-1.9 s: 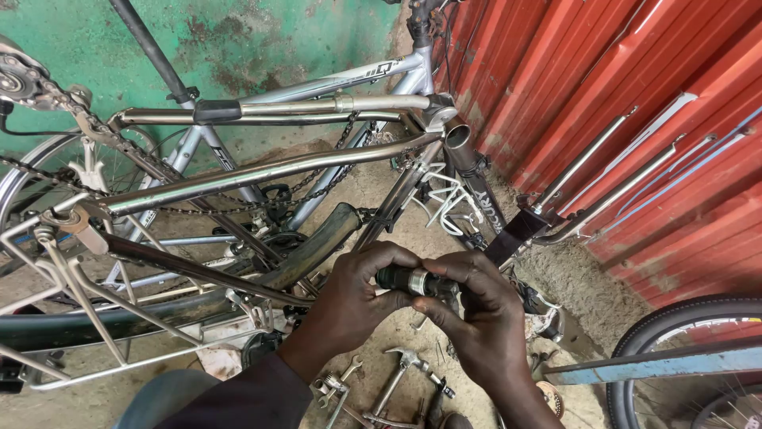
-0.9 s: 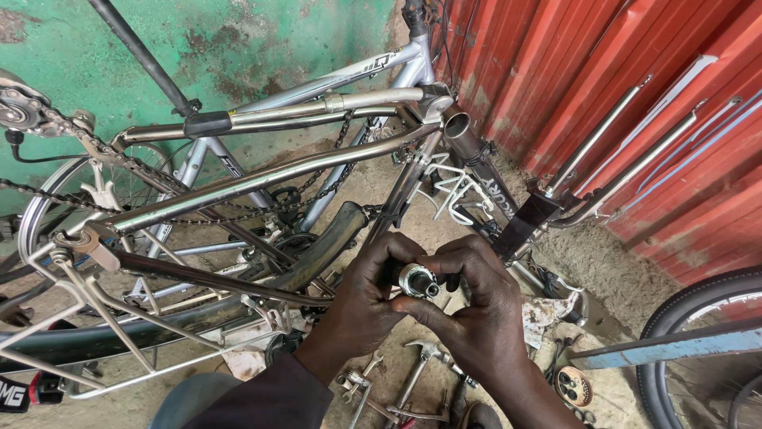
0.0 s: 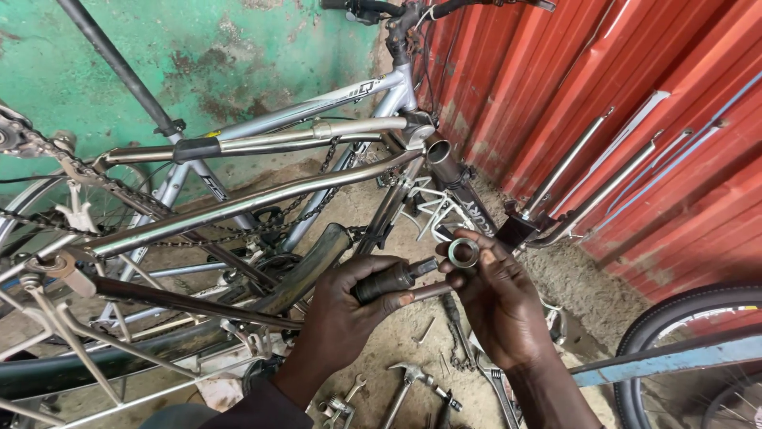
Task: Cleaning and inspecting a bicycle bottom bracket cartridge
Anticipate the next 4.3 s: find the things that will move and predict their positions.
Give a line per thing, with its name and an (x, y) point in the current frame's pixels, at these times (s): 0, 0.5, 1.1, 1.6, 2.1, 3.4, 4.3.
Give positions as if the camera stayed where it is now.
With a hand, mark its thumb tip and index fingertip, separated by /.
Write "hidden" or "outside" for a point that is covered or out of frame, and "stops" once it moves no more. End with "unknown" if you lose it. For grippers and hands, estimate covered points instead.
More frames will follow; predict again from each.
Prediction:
dark bottom bracket cartridge: (383, 282) (390, 287) (397, 293) (396, 286) (396, 273) (406, 277) (408, 279)
silver threaded bottom bracket cup: (463, 253) (440, 272) (421, 291) (424, 285) (421, 276) (434, 282) hidden
left hand: (408, 305)/(406, 270) (410, 315)/(398, 282) (401, 317)/(398, 285) (403, 311)/(394, 273) (400, 287)/(398, 260) (415, 305)/(413, 262) (430, 292)/(429, 262)
right hand: (480, 257)/(459, 233) (439, 292)/(437, 259) (422, 318)/(417, 284) (425, 309)/(421, 275) (419, 303)/(421, 266) (429, 298)/(425, 289) (425, 279)/(404, 282)

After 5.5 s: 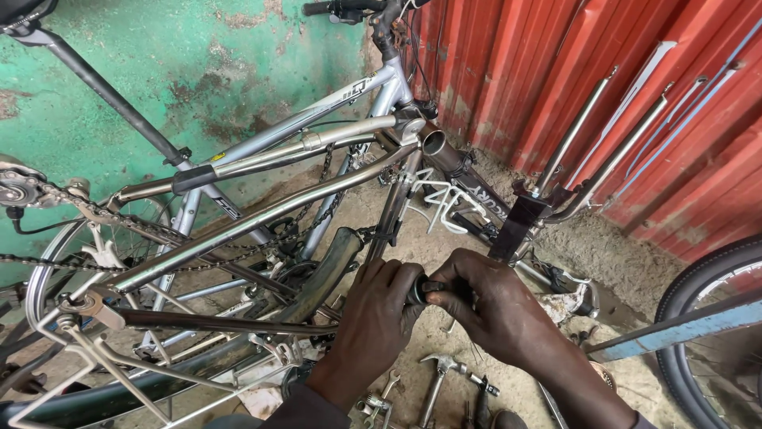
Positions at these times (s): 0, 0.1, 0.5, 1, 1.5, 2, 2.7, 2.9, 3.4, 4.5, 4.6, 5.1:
dark bottom bracket cartridge: (416, 290) (417, 292) (417, 297) (416, 298) (412, 301) (391, 279) (415, 275) (425, 275) stops
silver threaded bottom bracket cup: hidden hidden hidden hidden hidden (409, 297) (440, 287) (451, 286) stops
left hand: (418, 305)/(420, 276) (422, 307)/(422, 278) (433, 304)/(426, 282) (434, 302)/(425, 287) (442, 310)/(428, 286) (408, 279)/(405, 268) (402, 272)/(418, 245) (415, 286)/(415, 250) (414, 287)/(407, 243) (415, 294)/(411, 242) stops
right hand: (430, 300)/(442, 298) (425, 301)/(453, 308) (430, 316)/(440, 301) (431, 313)/(424, 296) (446, 285)/(443, 278) (422, 308)/(423, 281) (431, 304)/(442, 274) (441, 305)/(452, 277) (444, 305)/(453, 277) (445, 311)/(460, 276) (444, 311)/(457, 275) (440, 312)/(439, 293)

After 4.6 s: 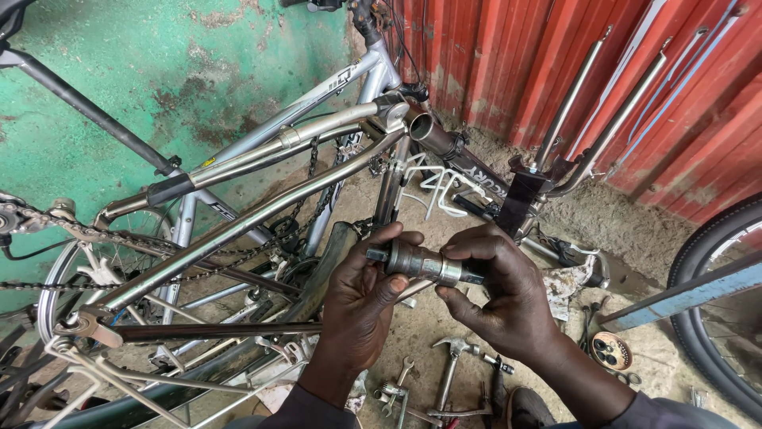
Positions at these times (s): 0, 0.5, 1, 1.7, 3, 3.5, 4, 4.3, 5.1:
dark bottom bracket cartridge: (420, 262) (417, 260) (419, 265) (426, 263) (433, 278) (399, 254) (409, 266) (419, 270) (416, 272)
silver threaded bottom bracket cup: (450, 272) (449, 272) (449, 272) hidden (433, 274) (402, 248) (415, 263) (425, 267) (441, 269)
left hand: (409, 285)/(398, 227) (410, 286)/(401, 229) (418, 294)/(407, 243) (419, 295)/(410, 243) (443, 302)/(431, 271) (414, 275)/(401, 245) (428, 281)/(413, 253) (431, 286)/(422, 262) (437, 289)/(428, 256)
right hand: (439, 297)/(449, 259) (436, 298)/(432, 279) (433, 294)/(443, 270) (436, 292)/(455, 276) (431, 299)/(428, 263) (432, 284)/(451, 267) (427, 290)/(442, 277) (421, 298)/(421, 255) (429, 293)/(440, 256)

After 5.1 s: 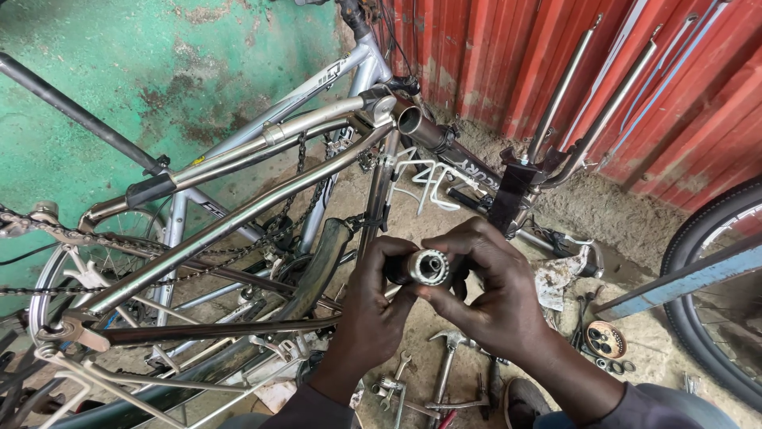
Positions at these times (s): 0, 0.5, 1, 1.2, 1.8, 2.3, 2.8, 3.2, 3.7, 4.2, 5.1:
dark bottom bracket cartridge: (405, 271) (376, 295) (373, 297) (375, 298) (375, 301) (378, 302) (440, 284) (455, 294) (410, 281) (382, 289) (363, 277)
silver threaded bottom bracket cup: (429, 267) (427, 271) (416, 271) (414, 282) (412, 289) (416, 292) (474, 262) (488, 272) (443, 260) (424, 275) (400, 250)
stained white rag: (557, 276) (557, 276) (557, 276) (557, 276) (557, 276) (557, 276) (557, 276) (544, 291) (486, 290) (440, 337) (455, 323)
left hand: (427, 286)/(417, 253) (406, 285)/(425, 249) (405, 289)/(424, 252) (394, 278)/(421, 274) (389, 282)/(411, 287) (394, 281)/(420, 280) (460, 258)/(467, 263) (478, 268)/(482, 270) (434, 256)/(444, 278) (406, 272)/(418, 272) (392, 261)/(394, 232)
right hand: (417, 291)/(428, 254) (422, 295)/(442, 276) (419, 303)/(424, 293) (412, 310)/(415, 283) (407, 319)/(411, 287) (410, 325)/(421, 314) (569, 206)/(568, 209) (517, 324)/(521, 325) (504, 269)/(503, 248) (458, 264)/(451, 232) (438, 257)/(432, 248)

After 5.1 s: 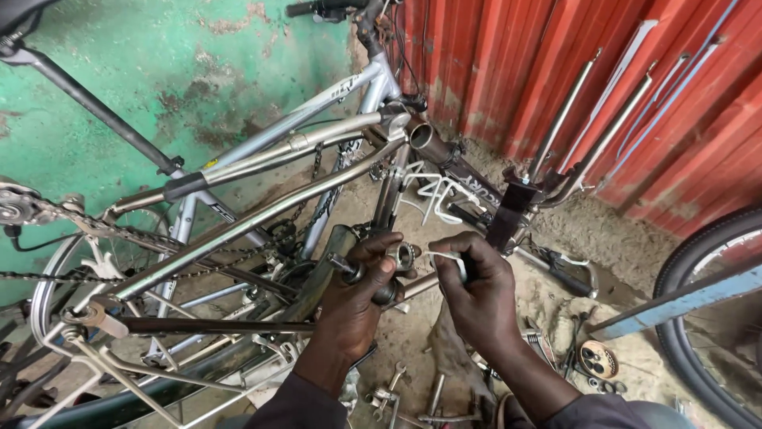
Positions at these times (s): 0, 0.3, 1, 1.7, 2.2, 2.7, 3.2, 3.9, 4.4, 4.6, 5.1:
dark bottom bracket cartridge: (364, 280) (372, 284) (372, 285) (380, 292) (380, 295) (375, 297) (367, 289) (371, 289) stops
silver threaded bottom bracket cup: (401, 255) (410, 261) (414, 267) (414, 286) (416, 288) (411, 284) (412, 268) stops
stained white rag: (452, 328) (439, 328) (450, 337) (438, 289) (438, 344) (445, 331) (445, 325) (450, 332) (449, 313) (453, 321) (438, 332)
left hand: (393, 265)/(396, 238) (404, 274)/(404, 245) (420, 291)/(412, 253) (404, 274)/(418, 278) (411, 281)/(417, 283) (392, 272)/(415, 263) (407, 292)/(410, 249) (405, 285)/(412, 252) stops
right hand: (438, 264)/(432, 255) (424, 271)/(431, 254) (425, 271)/(430, 269) (435, 289)/(424, 280) (429, 283)/(428, 284) (441, 273)/(450, 259) (443, 267)/(439, 260) (429, 280)/(445, 245) (430, 272)/(429, 233) (444, 265)/(431, 249) (434, 269)/(429, 264)

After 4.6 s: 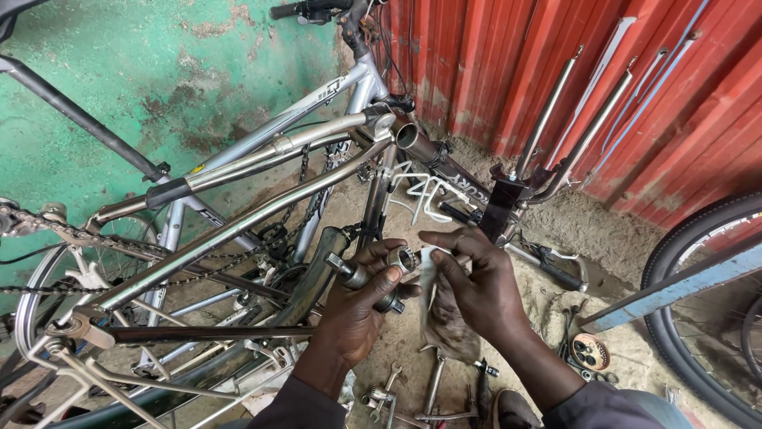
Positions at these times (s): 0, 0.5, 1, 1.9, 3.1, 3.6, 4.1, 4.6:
silver threaded bottom bracket cup: (402, 259) (405, 260) (396, 256) (407, 265) (411, 282) (402, 278) (401, 280) (405, 267)
stained white rag: (446, 312) (431, 323) (423, 315) (446, 323) (441, 346) (443, 313) (445, 326) (439, 327)
left hand: (398, 273)/(399, 244) (403, 277)/(403, 247) (393, 269)/(395, 241) (414, 288)/(408, 253) (414, 292)/(412, 282) (383, 271)/(414, 262) (387, 265)/(394, 273) (409, 284)/(406, 249)
right hand: (436, 257)/(423, 241) (426, 261)/(421, 256) (426, 264)/(417, 241) (421, 263)/(427, 261) (418, 282)/(428, 285) (436, 258)/(441, 251) (411, 277)/(418, 276) (424, 265)/(427, 254)

